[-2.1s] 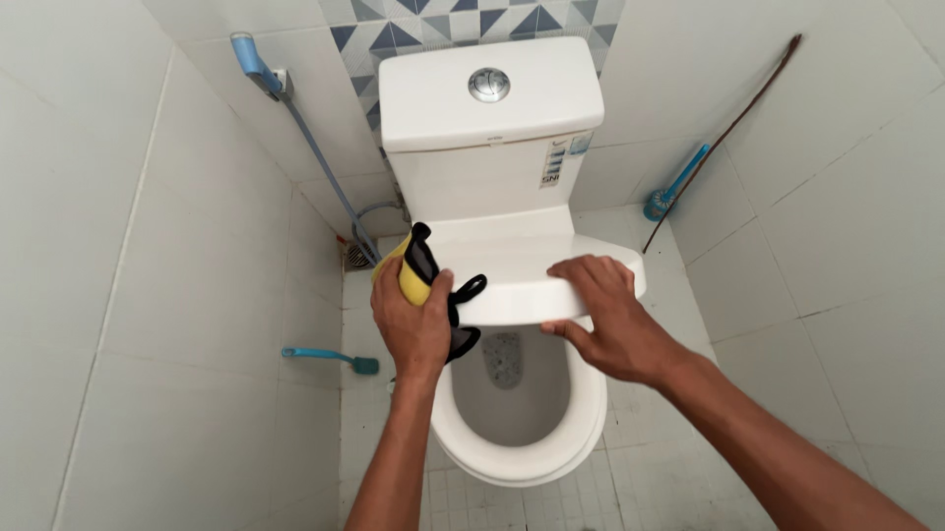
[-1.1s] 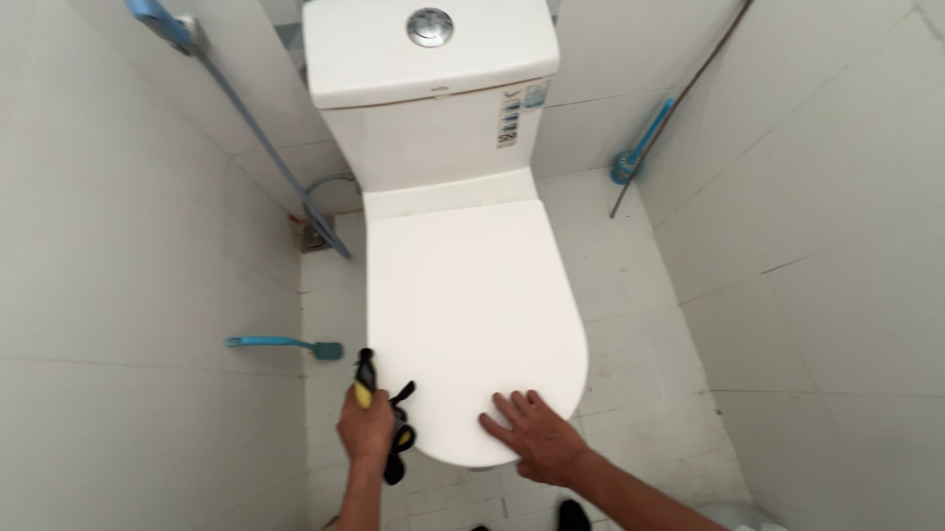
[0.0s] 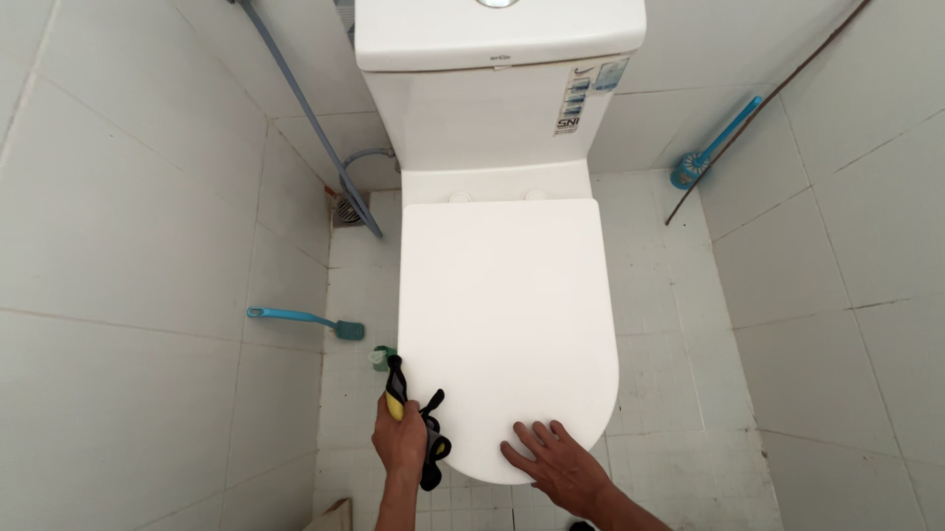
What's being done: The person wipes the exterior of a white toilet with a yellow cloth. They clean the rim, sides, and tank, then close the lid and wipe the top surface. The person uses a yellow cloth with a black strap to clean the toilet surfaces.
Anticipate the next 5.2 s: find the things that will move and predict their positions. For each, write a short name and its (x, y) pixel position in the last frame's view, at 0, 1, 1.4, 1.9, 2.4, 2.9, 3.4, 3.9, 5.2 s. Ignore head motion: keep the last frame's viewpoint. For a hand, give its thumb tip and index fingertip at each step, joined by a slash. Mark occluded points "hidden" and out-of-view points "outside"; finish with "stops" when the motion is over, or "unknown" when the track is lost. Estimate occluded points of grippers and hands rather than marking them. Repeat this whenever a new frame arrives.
yellow cloth with black trim: (409, 416) (537, 377) (533, 378) (578, 358) (540, 354) (567, 265) (499, 242) (578, 221) (572, 288)
left hand: (412, 404)/(398, 389) (504, 357)/(515, 357) (479, 357)/(510, 362) (485, 363)/(489, 366) (452, 396)/(404, 363) (445, 394)/(407, 373) stops
right hand: (532, 487)/(505, 444) (548, 370)/(553, 366) (546, 358)/(544, 372) (610, 330)/(602, 340) (526, 400)/(517, 358) (543, 286)/(552, 251) (473, 272)/(478, 236) (549, 232)/(567, 202) (543, 311)/(554, 275)

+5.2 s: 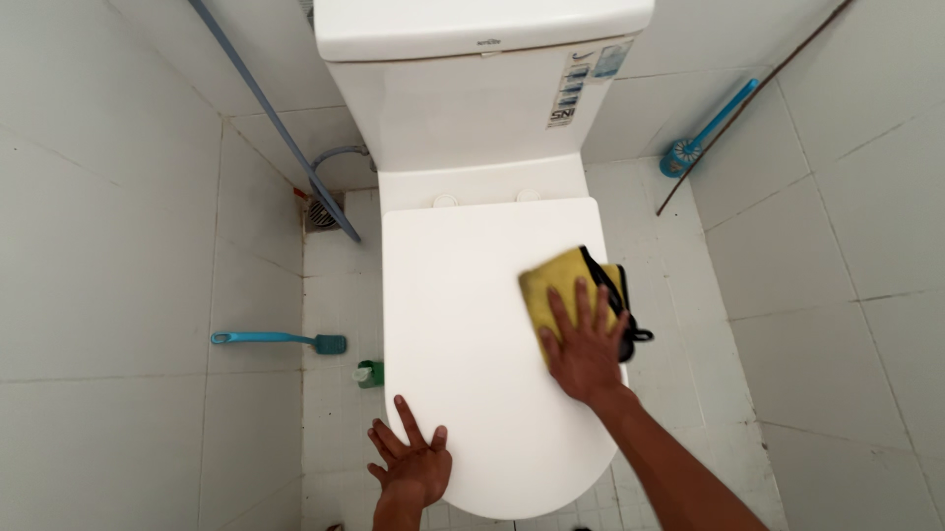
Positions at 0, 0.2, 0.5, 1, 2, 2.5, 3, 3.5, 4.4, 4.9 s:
yellow cloth with black trim: (574, 302) (541, 335) (538, 464) (589, 345) (559, 355) (500, 457) (426, 393) (537, 314) (549, 227) (402, 238)
right hand: (544, 330)/(553, 289) (512, 370)/(517, 326) (518, 520)/(509, 471) (568, 376)/(570, 333) (531, 384)/(536, 342) (575, 416)/(549, 408) (594, 357)/(615, 320) stops

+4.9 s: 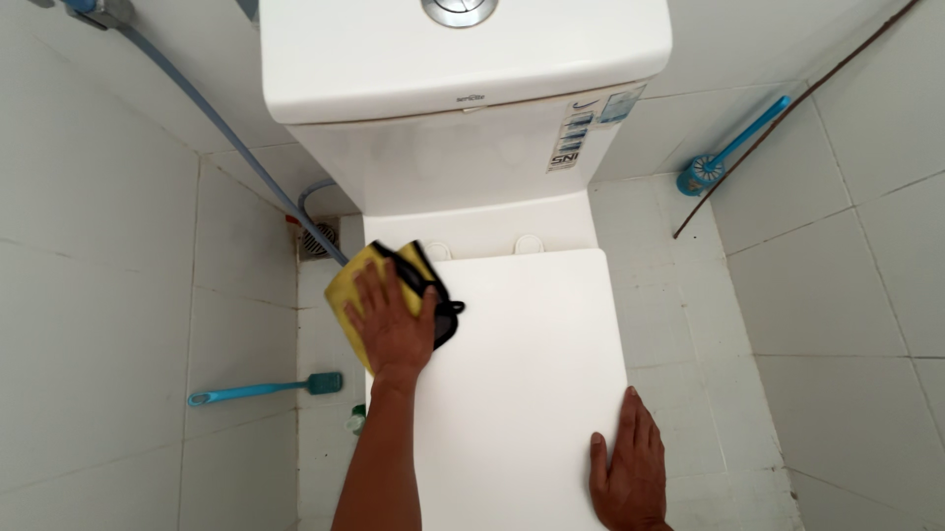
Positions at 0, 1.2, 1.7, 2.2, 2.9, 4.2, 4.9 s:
yellow cloth with black trim: (387, 301) (404, 323) (454, 371) (574, 301) (377, 319) (382, 325) (426, 506)
left hand: (431, 291)/(384, 262) (452, 319)/(409, 283) (501, 352)/(449, 325) (625, 312)/(603, 261) (413, 304)/(368, 275) (415, 333)/(385, 290) (470, 520)/(449, 462)

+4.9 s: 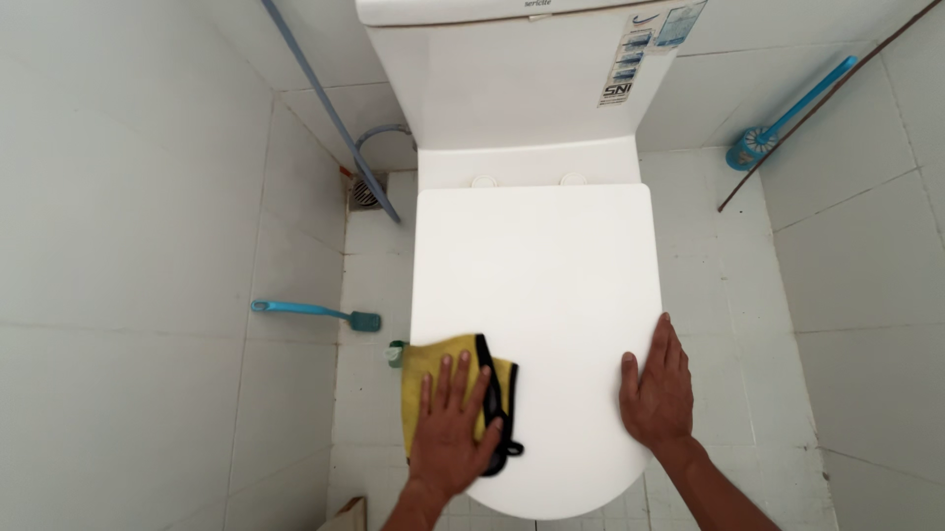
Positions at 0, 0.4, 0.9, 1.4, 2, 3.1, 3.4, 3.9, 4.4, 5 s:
yellow cloth with black trim: (458, 401) (503, 469) (589, 478) (612, 394) (618, 250) (467, 210) (571, 209) (623, 280) (633, 382) (571, 499)
left hand: (498, 419)/(481, 366) (553, 491)/(529, 435) (639, 501)/(617, 443) (554, 370)/(567, 356) (446, 328)/(428, 298) (442, 319)/(426, 290) (439, 319)/(422, 292) (441, 329)/(420, 295) (452, 440)/(422, 371) (465, 477)/(430, 407)
right hand: (626, 357)/(667, 319) (627, 362)/(669, 324) (645, 357)/(665, 324) (577, 441)/(598, 379) (590, 281)/(613, 226) (437, 242)/(441, 197) (545, 236)/(545, 193) (609, 316)/(602, 271) (617, 417)/(610, 367) outside/(553, 484)

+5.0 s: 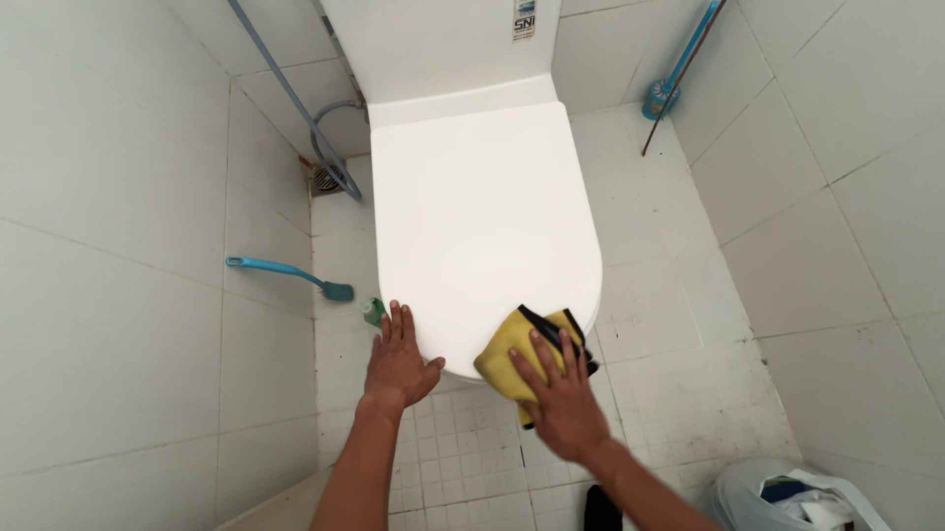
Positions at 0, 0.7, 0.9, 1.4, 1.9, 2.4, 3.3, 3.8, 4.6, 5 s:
yellow cloth with black trim: (532, 357) (585, 267) (585, 235) (568, 149) (570, 149) (596, 236) (503, 380) (476, 384) (405, 308) (391, 237)
left hand: (439, 360)/(401, 305) (436, 364)/(400, 310) (435, 362)/(400, 309) (432, 379)/(394, 331) (433, 384)/(393, 339) (436, 360)/(401, 311) (421, 393)/(424, 401) (480, 383)/(490, 395) (415, 310)/(379, 319) (403, 239)/(356, 239)
right hand: (521, 397)/(515, 348) (585, 261)/(606, 244) (583, 221)/(591, 217) (563, 135)/(570, 142) (564, 135)/(565, 150) (593, 222)/(584, 238) (516, 359)/(521, 374) (495, 364)/(482, 384) (537, 251)/(550, 217) (528, 229)/(541, 195)

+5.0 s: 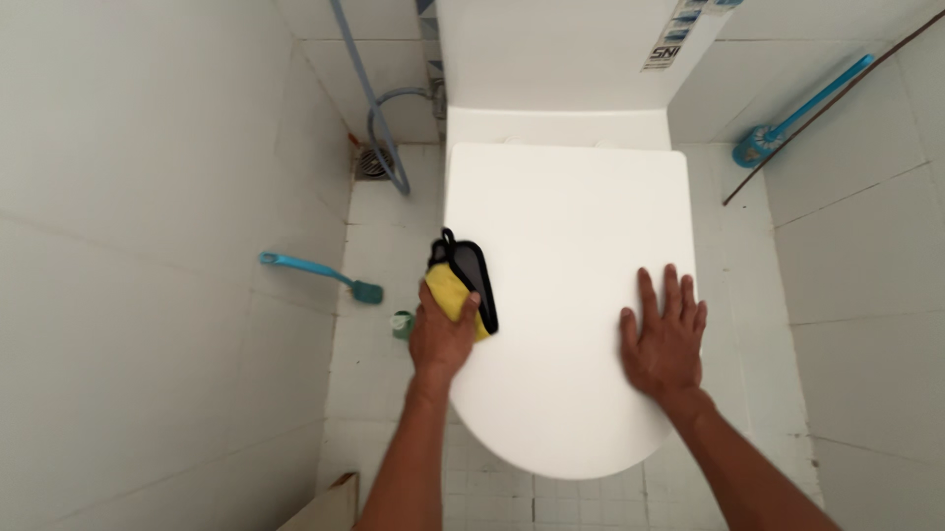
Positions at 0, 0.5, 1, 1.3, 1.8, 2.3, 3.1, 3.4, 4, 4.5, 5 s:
yellow cloth with black trim: (462, 286) (469, 191) (470, 173) (469, 230) (470, 363) (555, 410) (626, 317) (657, 243) (597, 164) (488, 174) (635, 174)
left hand: (478, 295)/(420, 278) (480, 195)/(437, 185) (482, 177)/(438, 156) (481, 238)/(436, 213) (499, 376)/(445, 342) (608, 432)/(568, 385) (485, 339)/(455, 297) stops
right hand: (625, 312)/(646, 273) (627, 308)/(648, 267) (627, 307)/(648, 266) (630, 308)/(650, 266) (631, 314)/(652, 273) (640, 318)/(655, 278) (584, 369)/(581, 317) (614, 276)/(623, 228) (551, 183)/(568, 143) (451, 207)/(452, 168) (594, 205)/(602, 162)

